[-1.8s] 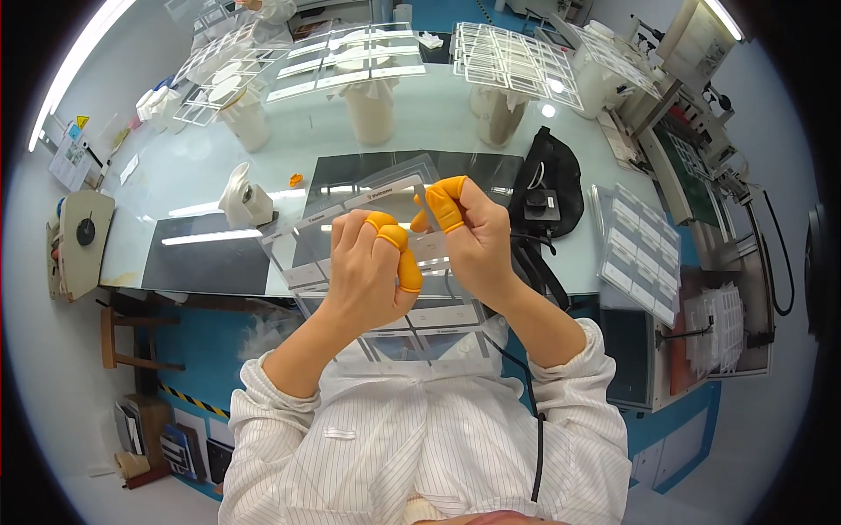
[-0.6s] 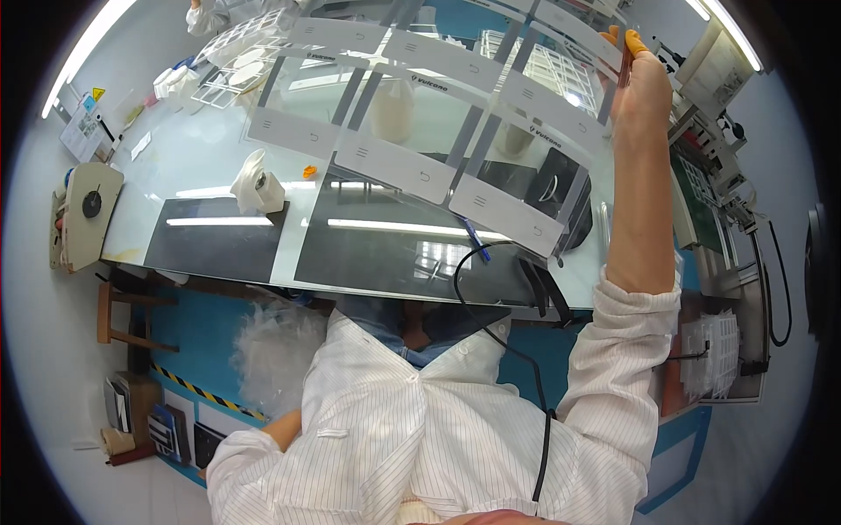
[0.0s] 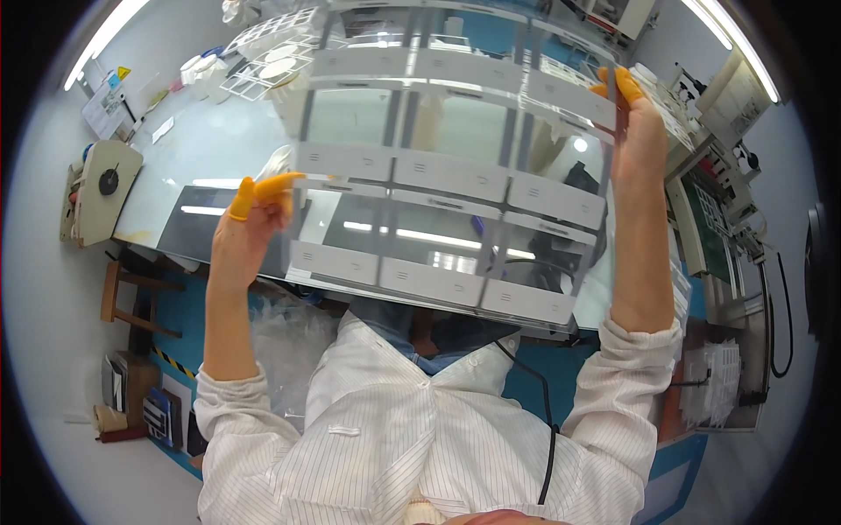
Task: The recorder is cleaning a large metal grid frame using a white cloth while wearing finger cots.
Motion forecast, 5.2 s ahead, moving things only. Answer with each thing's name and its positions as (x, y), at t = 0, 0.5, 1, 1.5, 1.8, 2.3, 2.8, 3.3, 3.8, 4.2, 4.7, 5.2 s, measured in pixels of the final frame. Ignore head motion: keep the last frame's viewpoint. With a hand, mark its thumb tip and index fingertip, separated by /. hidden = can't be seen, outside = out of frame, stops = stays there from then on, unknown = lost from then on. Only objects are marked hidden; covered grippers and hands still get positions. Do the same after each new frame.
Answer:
clear panel with grey grid frames: (449, 171) (445, 135) (425, 124) (458, 196) (444, 198) (458, 175) (519, 40) outside outside outside outside (490, 2)
white cloth: (276, 163) (276, 163) (276, 163) (276, 163) (276, 163) (276, 163) (276, 163) (276, 163) (276, 163) (276, 163) (276, 163) (291, 189)
clear protective film: hidden hidden hidden (403, 175) (430, 166) (437, 173) (354, 336) hidden hidden hidden hidden hidden
left hand: (251, 188)/(280, 180) (309, 192)/(307, 167) (407, 270)/(383, 273) (398, 111)/(368, 72) (438, 59)/(426, 14) (466, 133)/(471, 115) (337, 310)/(326, 327) (300, 382)/(295, 391) (320, 366)/(312, 374) (323, 374)/(314, 378) (289, 221)/(292, 218) (288, 157)/(284, 155)
right hand: (634, 78)/(613, 72) (629, 76)/(620, 61) (418, 94)/(450, 63) (600, 174)/(611, 154) (579, 192)/(587, 181) (595, 157)/(602, 154) (712, 51)/(703, 33) unknown

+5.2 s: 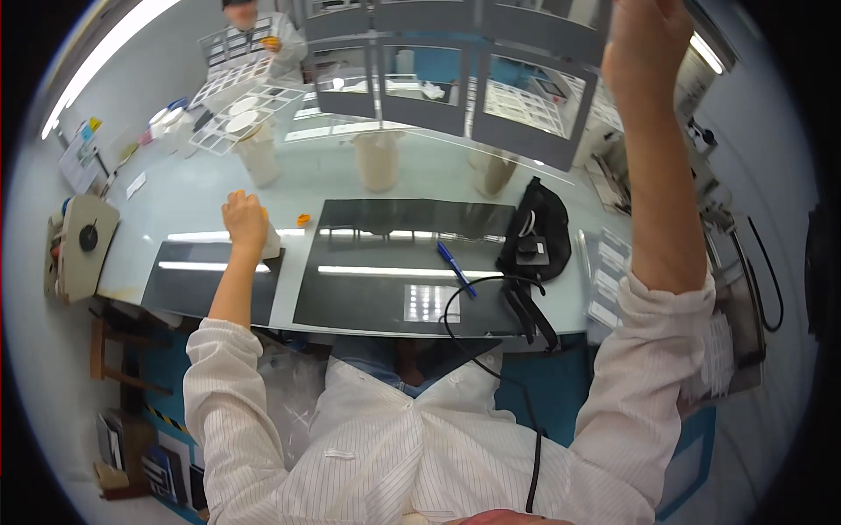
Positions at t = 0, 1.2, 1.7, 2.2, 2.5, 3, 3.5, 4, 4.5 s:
clear panel with grey grid frames: (434, 46) (492, 68) (492, 70) (487, 69) (483, 66) (411, 5) outside outside outside
white cloth: (267, 236) (249, 268) (250, 272) (308, 267) (326, 291) (336, 296) (361, 189) (403, 172) (397, 134)
left hand: (261, 206)/(257, 204) (242, 236)/(243, 218) (246, 233)/(251, 221) (301, 238)/(311, 229) (323, 266)/(336, 257) (336, 269)/(348, 262) (349, 142)/(374, 111) (384, 113)/(414, 74) (383, 54)/(421, 21)

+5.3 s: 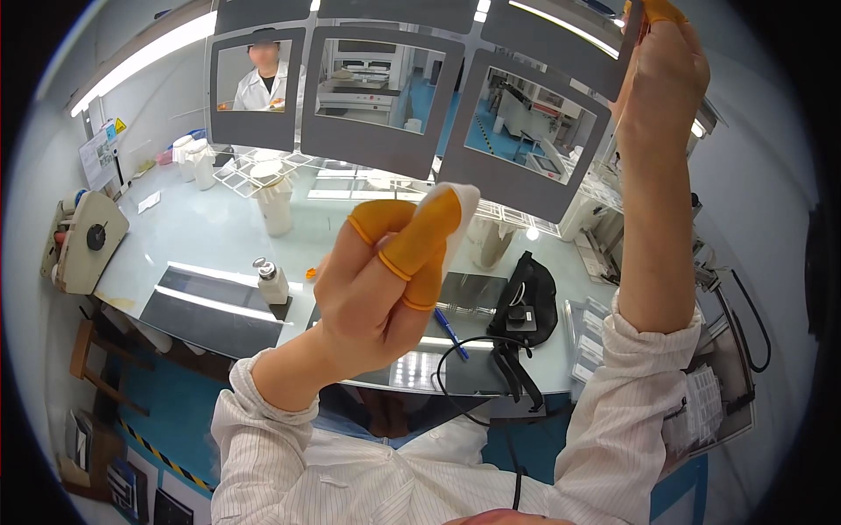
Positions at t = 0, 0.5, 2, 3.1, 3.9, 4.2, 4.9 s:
clear panel with grey grid frames: (394, 52) (387, 55) (504, 85) (549, 91) (560, 104) (560, 102) (543, 144)
white cloth: (457, 217) (517, 204) (401, 285) (400, 261) (400, 254) (360, 254) (341, 224)
left hand: (426, 257)/(445, 215) (474, 268)/(500, 226) (392, 259)/(412, 219) (390, 228)/(416, 181) (439, 255)/(437, 228) (376, 205)/(393, 190) (298, 154)/(357, 146)
right hand: outside outside (689, 83)/(661, 77) (696, 111)/(673, 111) (690, 127)/(675, 125) (698, 127)/(678, 128) (685, 141)/(670, 139)

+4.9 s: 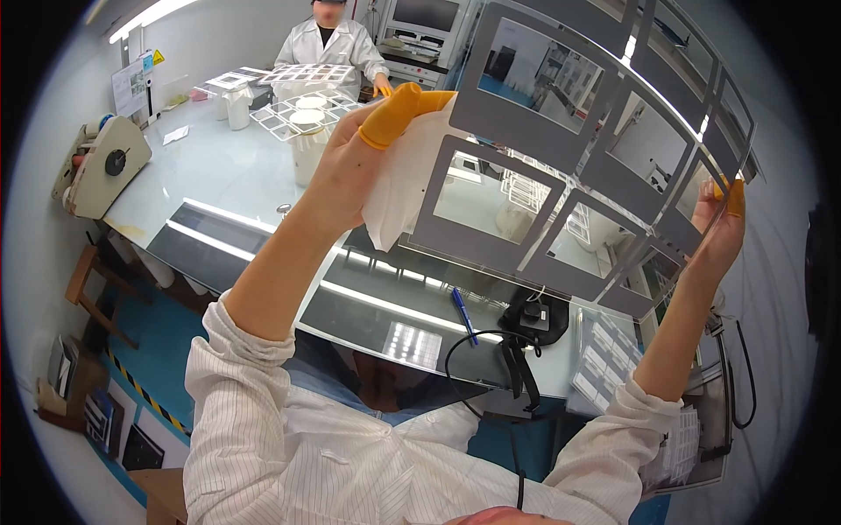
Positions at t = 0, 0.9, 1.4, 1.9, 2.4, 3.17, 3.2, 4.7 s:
clear panel with grey grid frames: (605, 151) (606, 165) (613, 170) (614, 172) (599, 176) (584, 175) (583, 174) (510, 161)
white cloth: (402, 177) (396, 173) (410, 180) (400, 169) (400, 164) (351, 148) (350, 146) (436, 127)
left hand: (375, 93)/(435, 102) (421, 104)/(444, 86) (448, 121)/(464, 99) (421, 108)/(437, 78) (417, 110)/(441, 81) (350, 95)/(365, 64) (348, 94)/(362, 65) (419, 91)/(458, 99)
right hand: (735, 186)/(722, 180) (730, 191)/(718, 181) (737, 202)/(726, 193) (731, 207)/(723, 195) (732, 206)/(723, 195) (738, 213)/(740, 187) (737, 211)/(740, 186) (713, 182)/(711, 163)

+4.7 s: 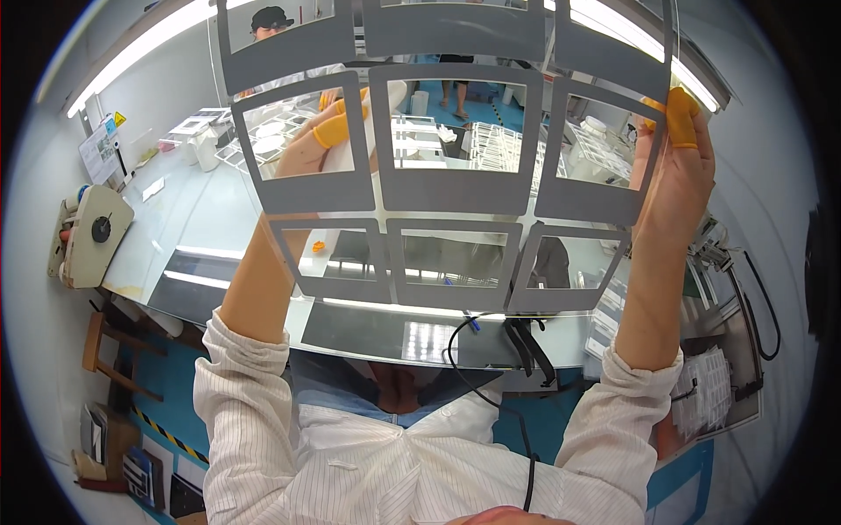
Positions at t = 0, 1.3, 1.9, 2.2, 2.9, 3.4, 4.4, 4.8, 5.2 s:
clear panel with grey grid frames: (453, 144) (476, 132) (474, 143) (474, 138) (452, 129) (442, 112) (414, 114) (368, 123) (355, 131)
white cloth: (367, 131) (416, 130) (489, 114) (490, 75) (345, 98) (461, 133) (516, 386) (451, 245) (495, 250)
left hand: (337, 103)/(385, 97) (347, 200)/(372, 150) (440, 176)/(486, 125) (431, 148)/(474, 107) (326, 180)/(369, 112) (409, 198)/(448, 152) (481, 390)/(514, 375) (423, 189)/(468, 178) (514, 249)/(511, 213)
right hand: (677, 114)/(670, 93) (688, 125)/(686, 99) (690, 130)/(683, 106) (687, 128)/(681, 103) (684, 113)/(679, 94) (655, 100)/(656, 76) (650, 100)/(646, 76) (620, 90)/(611, 65) (610, 101)/(608, 73)

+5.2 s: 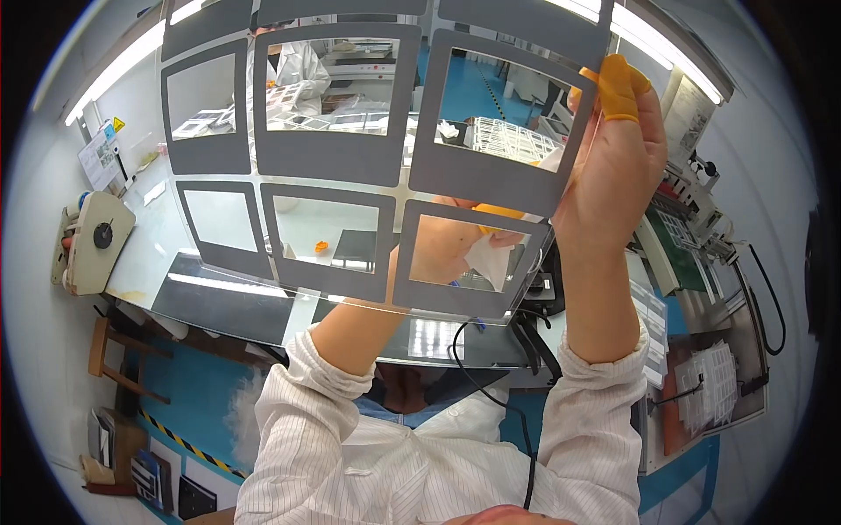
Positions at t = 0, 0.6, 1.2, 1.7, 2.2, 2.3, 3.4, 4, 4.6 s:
clear panel with grey grid frames: (348, 131) (334, 150) (407, 201) (413, 217) (393, 256) (383, 261) (420, 222) (486, 205) (524, 197)
white cloth: (497, 249) (519, 201) (284, 249) (263, 249) (381, 190) (413, 172) (231, 66) (174, 89) (248, 121)
left hand: (516, 248)/(513, 211) (502, 201)/(513, 163) (265, 226)/(273, 210) (241, 210)/(253, 197) (370, 151)/(407, 147) (388, 166)/(418, 150) (233, 117)/(223, 40) (173, 126)/(161, 88) (249, 148)/(250, 112)
right hand: (612, 92)/(609, 62) (598, 108)/(598, 81) (603, 197)/(604, 176) (608, 212)/(614, 186) (596, 199)/(594, 178) (591, 199)/(585, 168) (600, 202)/(601, 176) (677, 202)/(674, 183) (694, 212)/(688, 191)

